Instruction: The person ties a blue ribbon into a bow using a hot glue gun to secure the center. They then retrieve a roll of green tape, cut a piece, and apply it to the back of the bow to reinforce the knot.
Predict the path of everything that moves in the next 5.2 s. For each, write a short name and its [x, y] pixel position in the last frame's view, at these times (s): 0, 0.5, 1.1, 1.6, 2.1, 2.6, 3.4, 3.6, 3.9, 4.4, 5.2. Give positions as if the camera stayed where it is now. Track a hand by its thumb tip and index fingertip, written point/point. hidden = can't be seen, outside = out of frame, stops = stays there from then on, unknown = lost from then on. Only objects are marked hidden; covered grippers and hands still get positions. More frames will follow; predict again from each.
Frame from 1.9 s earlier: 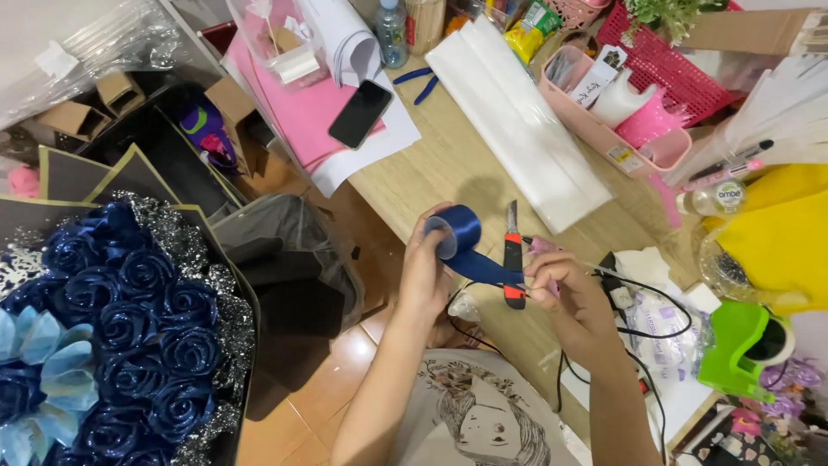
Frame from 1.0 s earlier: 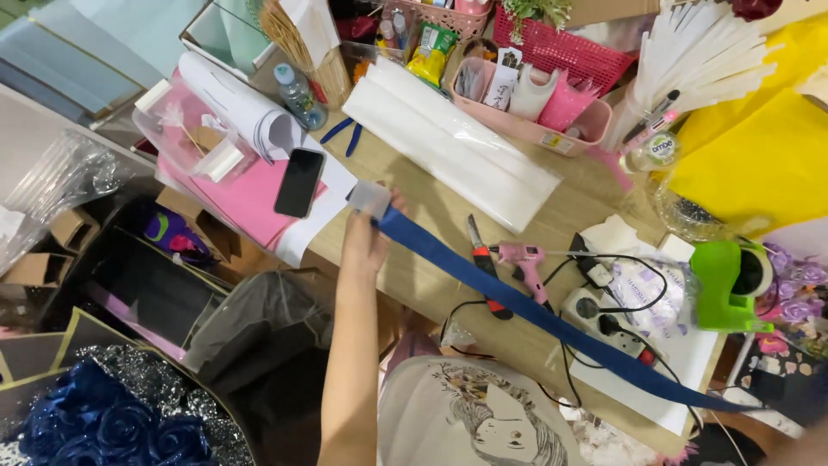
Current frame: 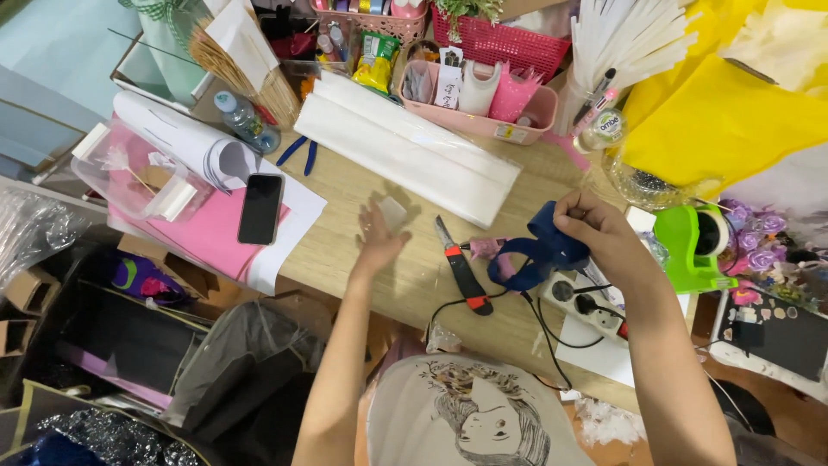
blue satin ribbon: [541, 249] [516, 259] [469, 268] [463, 265] [435, 260] [449, 261] [428, 273] [424, 276] [431, 277] [452, 282] [506, 370]
clear plastic ribbon spool core: [391, 212] [412, 223] stops
left hand: [417, 235]/[381, 205] [527, 280]/[517, 272] [476, 274]/[473, 278] [477, 264]/[445, 241] [518, 261]/[502, 224] [525, 257]/[530, 271] [503, 269]/[509, 285] [506, 282]/[504, 291] [510, 301]/[505, 300] [541, 327]/[537, 337] outside
right hand: [556, 220]/[555, 214] [536, 233]/[534, 230] [545, 232]/[546, 233] [549, 234]/[548, 233] [551, 242]/[551, 239] [553, 253]/[555, 249] [510, 283]/[515, 273] [512, 285]/[513, 282] [521, 299]/[520, 299] [550, 328]/[550, 329] [584, 462]/outside

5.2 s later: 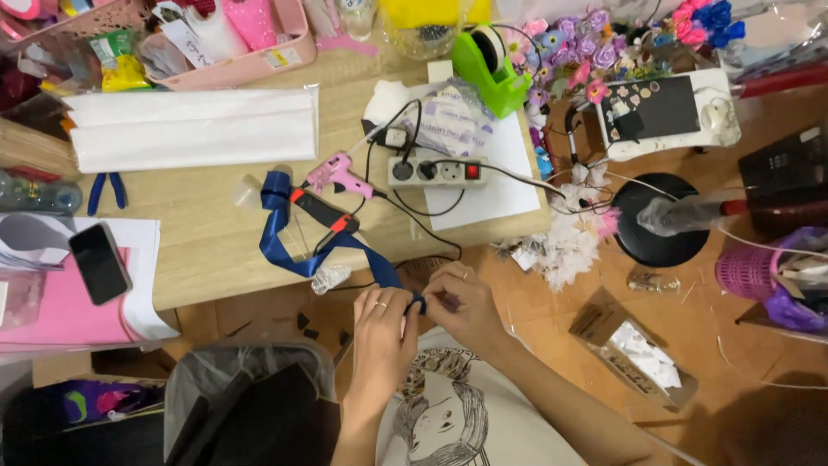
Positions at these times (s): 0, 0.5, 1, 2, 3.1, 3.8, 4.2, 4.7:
blue satin ribbon: [310, 259] [370, 349] [451, 448] outside [283, 404] [172, 289] [23, 213] outside
left hand: [416, 305]/[414, 310] [488, 462]/outside outside outside [336, 441]/[342, 428] [183, 281]/[195, 298] [1, 163]/[13, 167] outside
right hand: [427, 295]/[427, 303] [500, 438]/[501, 451] outside outside [348, 392]/[347, 392] [196, 247]/[198, 251] [203, 134]/[198, 133] [255, 111]/[245, 106]

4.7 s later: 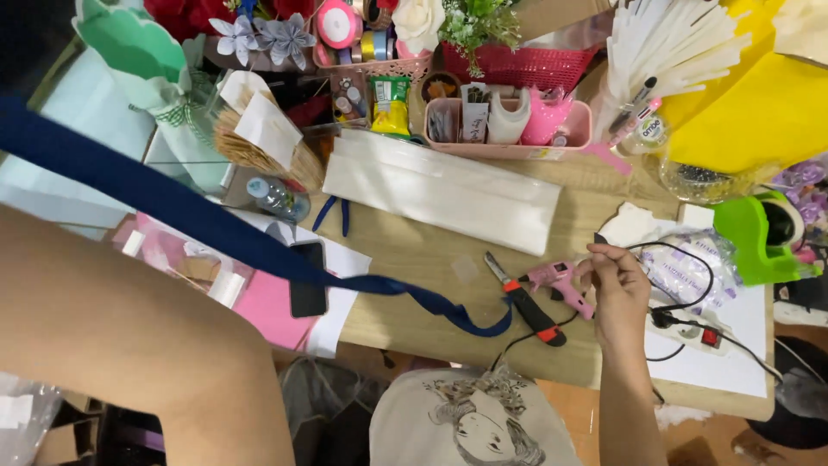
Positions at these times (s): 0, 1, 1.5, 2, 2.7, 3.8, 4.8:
blue satin ribbon: [246, 239] [348, 219] [388, 242] [506, 199] [445, 243] [448, 237] [437, 191]
left hand: outside [344, 191]/[358, 189] [421, 193]/[424, 194] [411, 244]/[420, 255] [389, 233]/[395, 225] [416, 248]/[427, 242] [269, 165]/[292, 173]
right hand: [599, 257]/[589, 248] [459, 243]/[456, 241] [429, 231]/[423, 219] [637, 141]/[638, 158] [524, 197]/[535, 146] [476, 250]/[473, 243] [630, 181]/[612, 166]

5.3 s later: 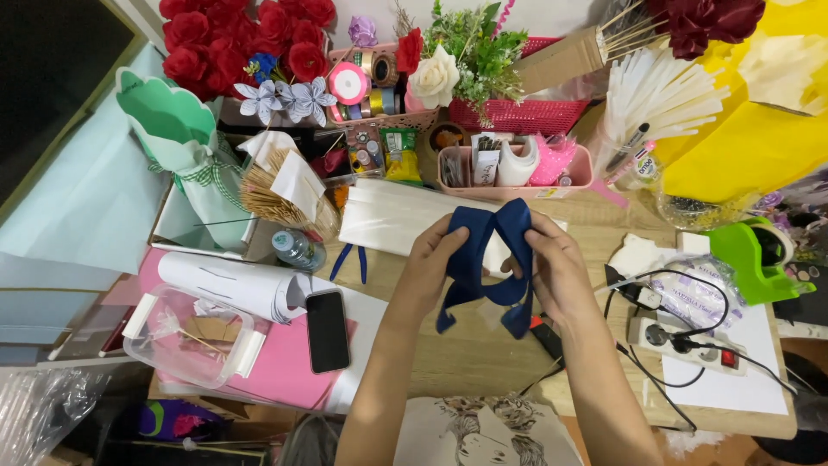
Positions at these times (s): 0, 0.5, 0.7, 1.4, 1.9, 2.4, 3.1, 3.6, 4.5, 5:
blue satin ribbon: [489, 252] [484, 257] [476, 268] [582, 294] outside outside [537, 300] [498, 270] [508, 262] [538, 277]
left hand: [468, 231]/[479, 223] [484, 254]/[472, 219] [491, 256]/[486, 245] [605, 283]/[590, 280] outside outside [527, 278]/[541, 279] [472, 273]/[487, 259] [504, 250]/[500, 238] [535, 252]/[536, 258]
right hand: [529, 233]/[516, 213] [500, 242]/[506, 219] [483, 250]/[492, 235] [605, 284]/[599, 292] outside outside [549, 247]/[545, 254] [493, 237]/[490, 236] [519, 238]/[512, 235] [554, 241]/[542, 241]

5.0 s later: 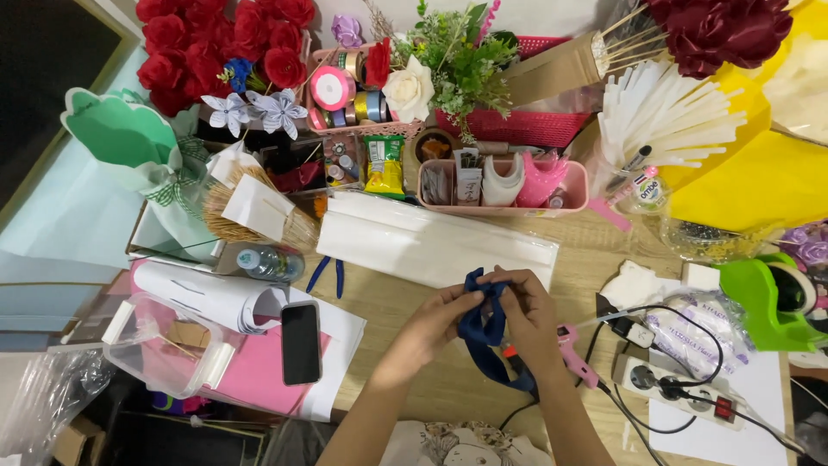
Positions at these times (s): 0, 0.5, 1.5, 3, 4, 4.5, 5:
blue satin ribbon: [485, 321] [463, 303] [442, 299] [448, 313] [446, 303] [456, 282] [466, 288]
left hand: [487, 292]/[490, 296] [468, 298]/[461, 296] [408, 276]/[418, 286] [420, 298]/[398, 310] [429, 311]/[439, 294] [427, 286]/[422, 261] [457, 305]/[455, 290]
right hand: [501, 285]/[491, 283] [484, 286]/[479, 285] [502, 284]/[492, 290] [547, 278]/[543, 291] [489, 293]/[480, 259] [502, 277]/[506, 269] [465, 294]/[474, 277]

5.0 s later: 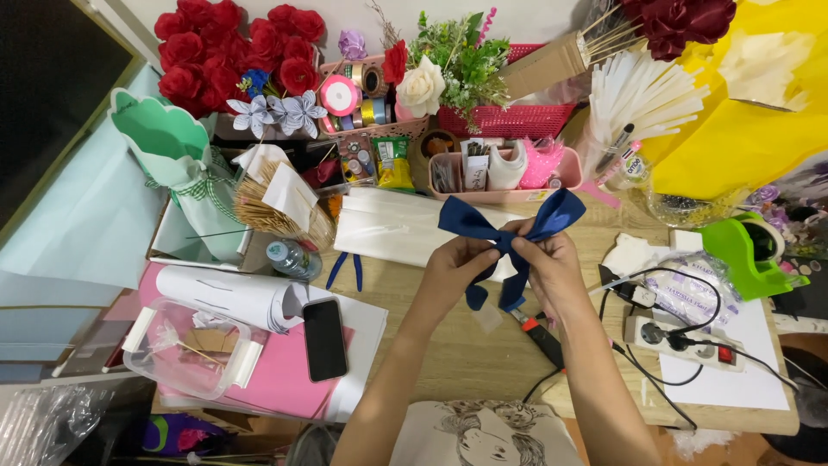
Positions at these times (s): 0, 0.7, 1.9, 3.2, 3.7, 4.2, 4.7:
blue satin ribbon: [506, 239] [502, 249] [508, 251] [490, 248] [498, 254] [492, 253] [499, 249]
left hand: [501, 253]/[494, 245] [500, 260]/[491, 242] [498, 279]/[496, 256] [498, 263]/[493, 244] [480, 246]/[487, 236] [454, 228]/[477, 231] [481, 246]/[479, 237]
right hand: [505, 245]/[512, 229] [490, 262]/[501, 233] [538, 241]/[540, 234] [510, 265]/[508, 258] [519, 261]/[522, 245] [513, 254]/[516, 247] [521, 250]/[526, 244]

